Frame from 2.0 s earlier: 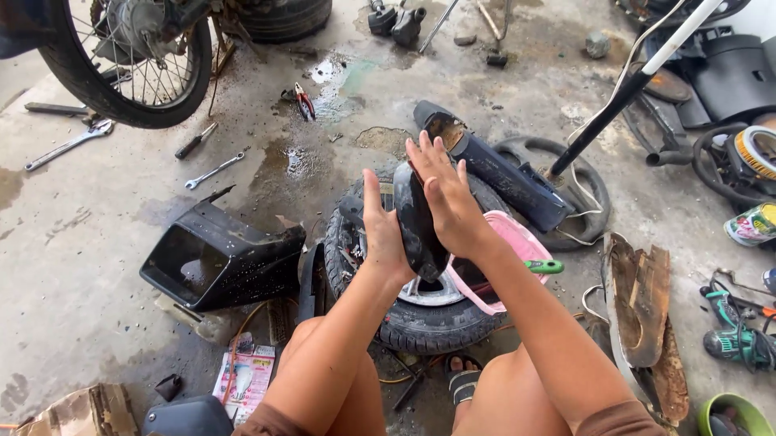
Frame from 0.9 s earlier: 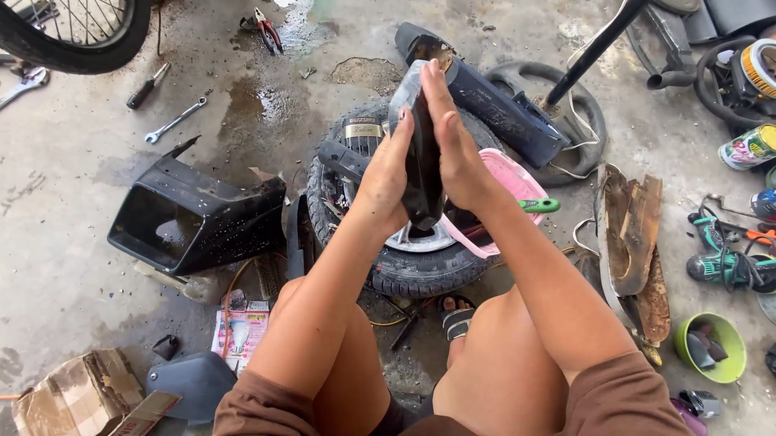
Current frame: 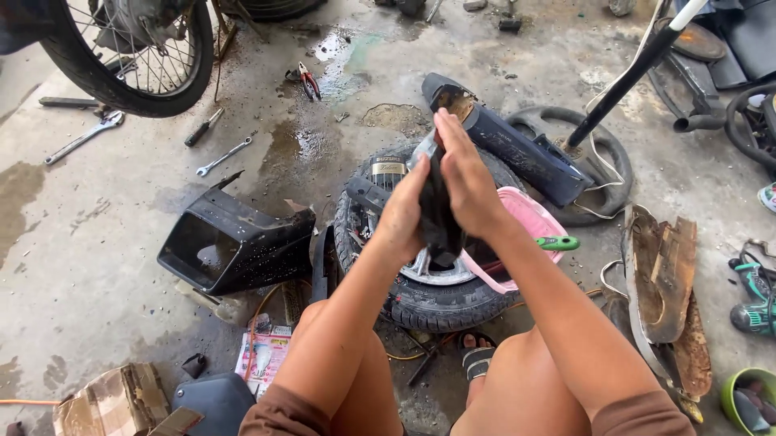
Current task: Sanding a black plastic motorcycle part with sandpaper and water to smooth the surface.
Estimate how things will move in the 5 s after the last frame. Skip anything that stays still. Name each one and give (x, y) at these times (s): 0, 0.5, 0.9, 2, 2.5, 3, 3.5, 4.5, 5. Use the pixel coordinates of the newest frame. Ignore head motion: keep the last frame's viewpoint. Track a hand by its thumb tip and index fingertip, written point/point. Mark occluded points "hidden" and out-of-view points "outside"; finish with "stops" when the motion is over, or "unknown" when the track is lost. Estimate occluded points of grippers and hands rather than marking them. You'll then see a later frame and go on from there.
black plastic motorcycle side cover: (436, 203) (421, 164) (412, 177) (445, 184) (533, 193) (551, 230) (544, 182) (392, 191) (414, 200)
red sandpaper piece: (413, 164) (409, 173) (425, 149) (460, 170) (537, 191) (549, 222) (544, 182) (396, 188) (417, 197)
pink plastic tub with green-handled brush: (512, 239) (512, 239) (512, 239) (512, 239) (512, 239) (497, 251) (462, 181) (127, 351) (157, 360)
left hand: (411, 153)/(440, 160) (388, 149)/(427, 155) (366, 145)/(413, 149) (458, 177)/(445, 165) (505, 171)/(492, 177) (463, 238)/(459, 230) (412, 191)/(410, 184) (101, 385)/(102, 383) (164, 395)/(165, 395)
right hand: (440, 167)/(431, 120) (412, 196)/(407, 139) (413, 187)/(415, 131) (505, 146)/(479, 143) (551, 187)/(554, 183) (561, 214)/(569, 208) (559, 170)/(569, 167) (413, 177)/(410, 168) (433, 186)/(426, 181)

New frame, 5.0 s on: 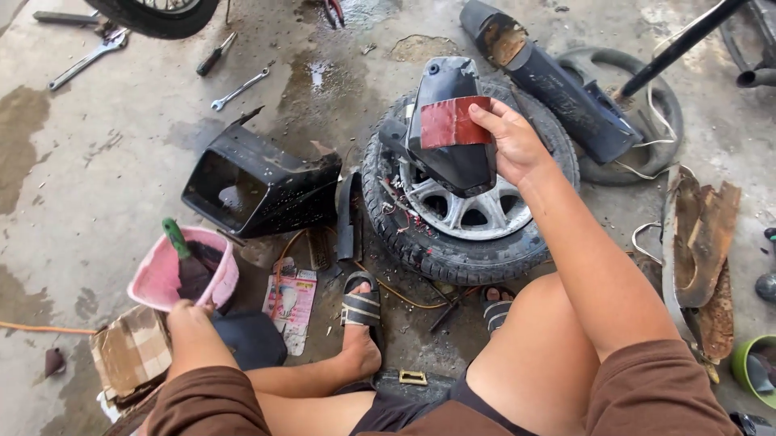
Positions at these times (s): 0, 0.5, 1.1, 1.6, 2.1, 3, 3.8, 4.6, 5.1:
black plastic motorcycle side cover: (451, 126) (452, 111) (505, 79) (552, 61) (536, 114) (548, 103) (557, 115) (510, 65) (521, 54)
red sandpaper piece: (455, 122) (458, 113) (510, 96) hidden hidden hidden hidden hidden (522, 106)
pink plastic tub with green-handled brush: (184, 270) (231, 260) (231, 260) hidden hidden hidden hidden hidden hidden
left hand: (190, 304)/(191, 305) (123, 222)/(70, 227) (497, 58)/(490, 83) (527, 76)/(538, 94) (529, 77)/(527, 113) (555, 77)/(542, 113) (567, 80)/(554, 116) (472, 45)/(488, 69) (503, 36)/(521, 53)
right hand: (475, 111)/(466, 106) (479, 103)/(470, 90) (533, 85)/(549, 65) (530, 120)/(546, 72) (550, 87)/(571, 42) (569, 86)/(583, 58) (588, 61)/(597, 38) (475, 141)/(517, 84) (490, 139)/(527, 74)

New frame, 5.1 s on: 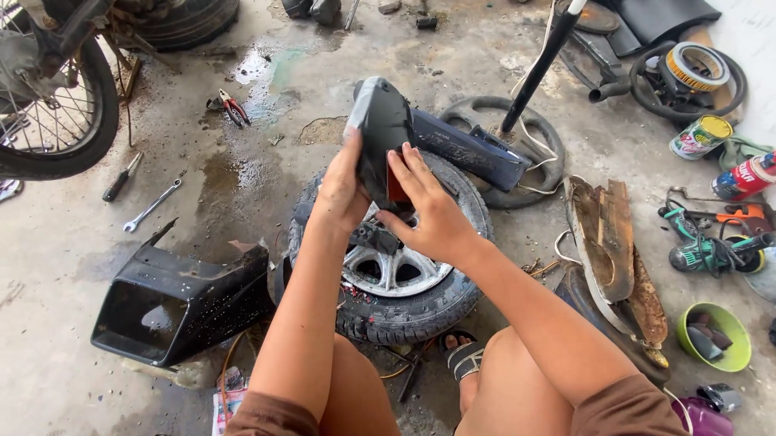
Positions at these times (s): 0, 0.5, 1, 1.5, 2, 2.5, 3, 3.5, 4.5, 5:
black plastic motorcycle side cover: (381, 139) (411, 180) (419, 176) (374, 207) (361, 247) (369, 339) (364, 339) (366, 333) (369, 324) (356, 330)
red sandpaper piece: (396, 182) (423, 170) hidden hidden hidden (372, 338) (363, 352) (386, 309) (365, 334) (368, 329)
left hand: (357, 131)/(382, 136) (417, 184)/(426, 173) (441, 192)/(447, 172) (370, 190)/(382, 190) (362, 237)/(373, 235) (351, 336)/(359, 335) (331, 364)/(338, 357) (338, 354)/(348, 340) (337, 355)/(357, 346) (326, 347)/(351, 337)
right hand: (380, 216)/(389, 156) (415, 186)/(423, 147) (464, 168)/(417, 151) (389, 210)/(380, 169) (376, 227)/(365, 214) (372, 354)/(364, 323) (354, 401)/(343, 356) (383, 349)/(368, 314) (364, 397)/(346, 352) (369, 354)/(354, 325)

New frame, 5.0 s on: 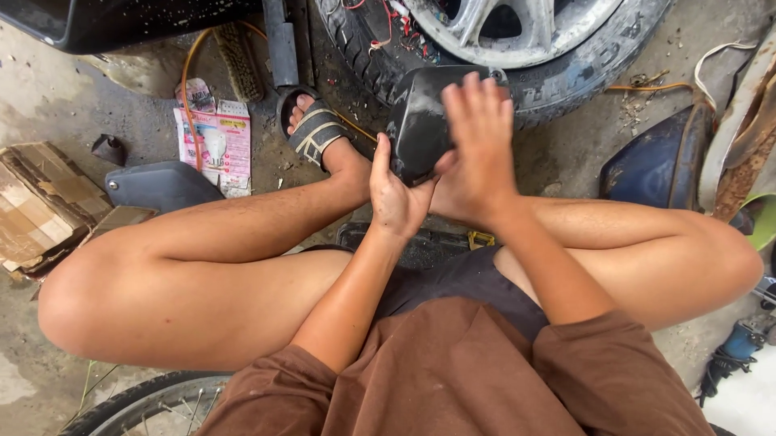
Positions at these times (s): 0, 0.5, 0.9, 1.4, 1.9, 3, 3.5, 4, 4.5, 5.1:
black plastic motorcycle side cover: (430, 119) (430, 122) (435, 118) (442, 112) (429, 122) (437, 116) (433, 138) (443, 118) (448, 111) (442, 108)
red sandpaper piece: (445, 122) (454, 117) (455, 120) (456, 124) (464, 123) (456, 128) (477, 111) (456, 130) (453, 138) (453, 126)
left hand: (376, 126)/(419, 126) (372, 143)/(410, 129) (371, 133)/(415, 119) (366, 138)/(406, 132) (386, 138)/(414, 126) (393, 130)/(409, 126) (392, 133)/(407, 134) (389, 144)/(405, 147) (384, 143)/(400, 146) (389, 134)/(392, 128)
right hand: (433, 158)/(426, 106) (438, 181)/(430, 119) (436, 167)/(439, 108) (410, 202)/(405, 137) (442, 143)/(460, 95) (409, 201)/(425, 132) (425, 162)/(451, 107) (410, 187)/(432, 127) (401, 207)/(419, 141) (411, 193)/(439, 130)

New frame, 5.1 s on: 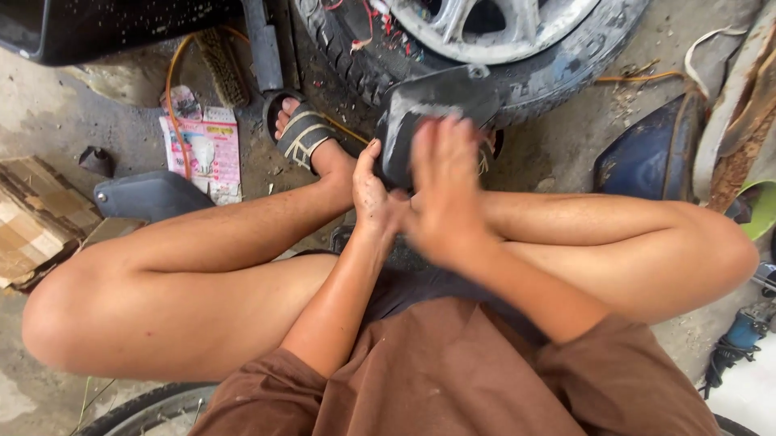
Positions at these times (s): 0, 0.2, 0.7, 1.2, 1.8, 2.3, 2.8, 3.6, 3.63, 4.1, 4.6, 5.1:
black plastic motorcycle side cover: (427, 111) (419, 135) (418, 123) (423, 126) (426, 122) (425, 139) (395, 134) (405, 152) (401, 147) (413, 130) (415, 144) (420, 146)
red sandpaper piece: (436, 128) (476, 112) (431, 157) (489, 95) (479, 98) (460, 123) (448, 125) (423, 127) (423, 127) hidden hidden hidden
left hand: (375, 138)/(379, 132) (380, 141)/(383, 135) (370, 149)/(373, 144) (378, 145)/(382, 136) (378, 143)/(384, 133) (397, 147)/(399, 146) (391, 149)/(405, 143) (365, 143)/(384, 120) (366, 141)/(385, 118) (366, 136)/(390, 124) (377, 132)/(400, 121) (385, 128)/(409, 116)
right hand: (397, 197)/(423, 133) (422, 153)/(453, 105) (377, 198)/(417, 131) (418, 138)/(473, 95) (414, 145)/(468, 98) (419, 157)/(461, 112) (415, 187)/(412, 131) (417, 182)/(407, 127) (418, 169)/(416, 112) (424, 196)/(398, 141) (420, 185)/(405, 113) (436, 132)/(433, 81)

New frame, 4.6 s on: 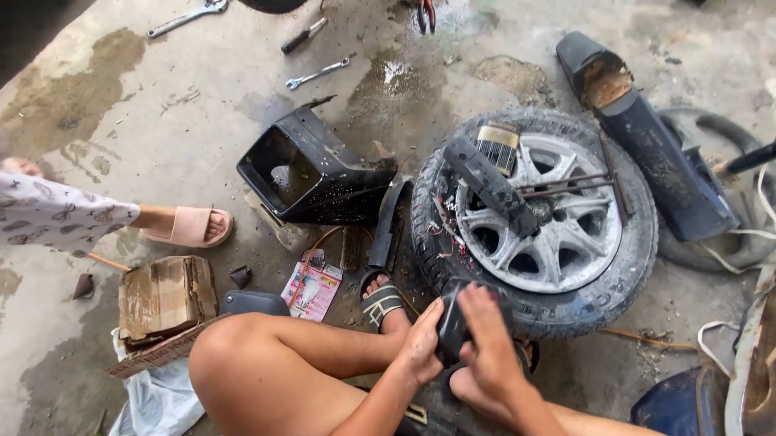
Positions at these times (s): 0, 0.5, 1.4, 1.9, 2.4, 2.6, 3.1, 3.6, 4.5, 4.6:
right hand: (461, 339)/(461, 293) (479, 315)/(483, 284) (473, 325)/(481, 290) (476, 318)/(486, 287) (457, 349)/(462, 303) (475, 327)/(482, 290) (481, 331)/(483, 293) (467, 341)/(473, 300) (455, 365)/(456, 313) (475, 341)/(474, 306)

